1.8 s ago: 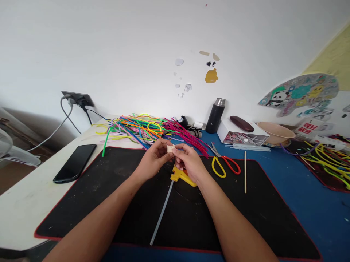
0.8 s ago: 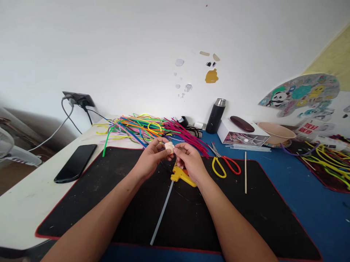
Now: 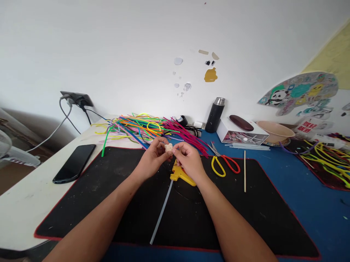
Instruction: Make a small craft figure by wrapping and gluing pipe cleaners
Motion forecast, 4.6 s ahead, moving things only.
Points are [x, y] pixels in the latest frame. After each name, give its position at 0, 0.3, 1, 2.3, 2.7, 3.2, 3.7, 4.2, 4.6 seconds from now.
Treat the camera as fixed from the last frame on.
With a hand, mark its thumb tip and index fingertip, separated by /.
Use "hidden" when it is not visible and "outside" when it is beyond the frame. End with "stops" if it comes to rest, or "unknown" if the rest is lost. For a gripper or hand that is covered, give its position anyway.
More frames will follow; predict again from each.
left hand: [175, 152]/[168, 146] [174, 152]/[169, 149] [174, 153]/[170, 152] [173, 148]/[168, 149] [173, 148]/[167, 146] [174, 149]/[174, 144] [174, 148]/[175, 145] [171, 145]/[172, 143] [173, 147]/[173, 144]

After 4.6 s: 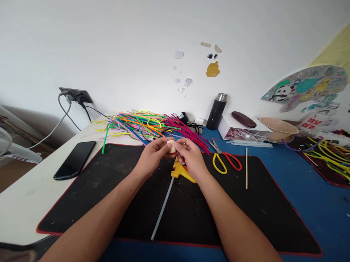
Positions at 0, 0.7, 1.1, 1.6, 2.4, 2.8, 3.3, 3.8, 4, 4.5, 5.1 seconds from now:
cream pipe cleaner figure: [171, 146] [164, 141] [159, 138] [159, 137] [157, 137] [159, 138] [165, 143] [169, 145] [168, 145] [170, 146] [168, 148]
yellow hot glue gun: [178, 169] [178, 169] [178, 169] [178, 167] [182, 166] [196, 153] [188, 142] stops
left hand: [174, 144]/[174, 141] [165, 137]/[167, 136] [157, 133]/[159, 130] [158, 135]/[160, 130] [157, 134]/[158, 131] [160, 136]/[160, 132] [170, 145]/[168, 138] [173, 150]/[172, 142] stops
right hand: [175, 143]/[177, 145] [179, 141]/[180, 143] [181, 163]/[182, 156] [183, 175]/[180, 165] [185, 175]/[184, 169] [188, 157]/[190, 158] [176, 143]/[177, 148] stops

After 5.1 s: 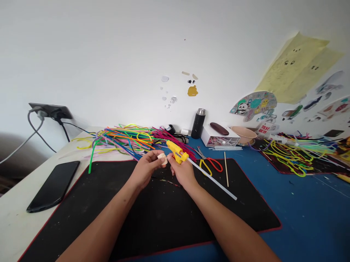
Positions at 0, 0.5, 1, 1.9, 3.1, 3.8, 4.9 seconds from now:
cream pipe cleaner figure: [162, 159] [161, 160] [163, 164] [163, 162] [164, 160] [163, 158] [156, 153]
yellow hot glue gun: [177, 152] [178, 155] [175, 161] [180, 158] [172, 159] [176, 156] [176, 162]
left hand: [167, 158]/[164, 154] [165, 159]/[163, 156] [167, 162]/[167, 159] [168, 161]/[165, 156] [171, 162]/[166, 157] [168, 159]/[164, 155] [161, 153]/[157, 150]
right hand: [168, 155]/[168, 158] [169, 160]/[168, 158] [171, 163]/[169, 163] [173, 161]/[172, 161] [172, 162]/[170, 161] [171, 157]/[171, 160] [169, 163]/[170, 174]

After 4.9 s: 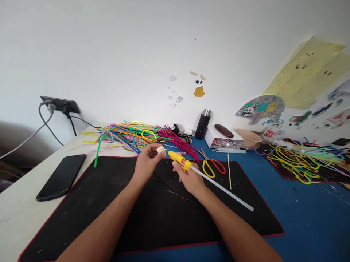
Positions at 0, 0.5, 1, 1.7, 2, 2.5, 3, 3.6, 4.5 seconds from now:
cream pipe cleaner figure: [161, 151] [162, 152] [162, 151] [162, 151] [162, 151] [161, 151] [161, 151] [161, 151] [134, 139]
left hand: [166, 152]/[162, 148] [167, 152]/[163, 148] [168, 152]/[162, 148] [167, 152]/[162, 149] [167, 152]/[162, 148] [166, 151]/[162, 148] [166, 151]/[162, 148] [166, 151]/[161, 148] [138, 137]/[134, 138]

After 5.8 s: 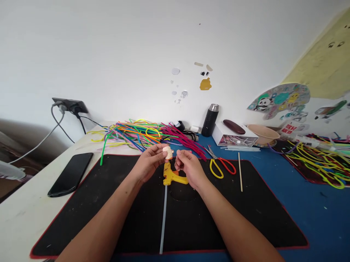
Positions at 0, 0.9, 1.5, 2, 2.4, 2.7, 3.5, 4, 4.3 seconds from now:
cream pipe cleaner figure: [168, 153] [172, 157] [173, 158] [173, 158] [172, 157] [173, 157] [166, 152] stops
left hand: [168, 153]/[167, 147] [174, 157]/[173, 151] [176, 158]/[175, 152] [177, 160]/[176, 153] [177, 158]/[175, 154] [176, 157]/[174, 152] [167, 151]/[168, 145] stops
right hand: [177, 151]/[180, 162] [177, 156]/[178, 164] [177, 156]/[178, 163] [176, 157]/[179, 163] [176, 157]/[179, 164] [178, 156]/[180, 163] [170, 149]/[171, 156] [170, 148]/[171, 155] [171, 151]/[173, 156]

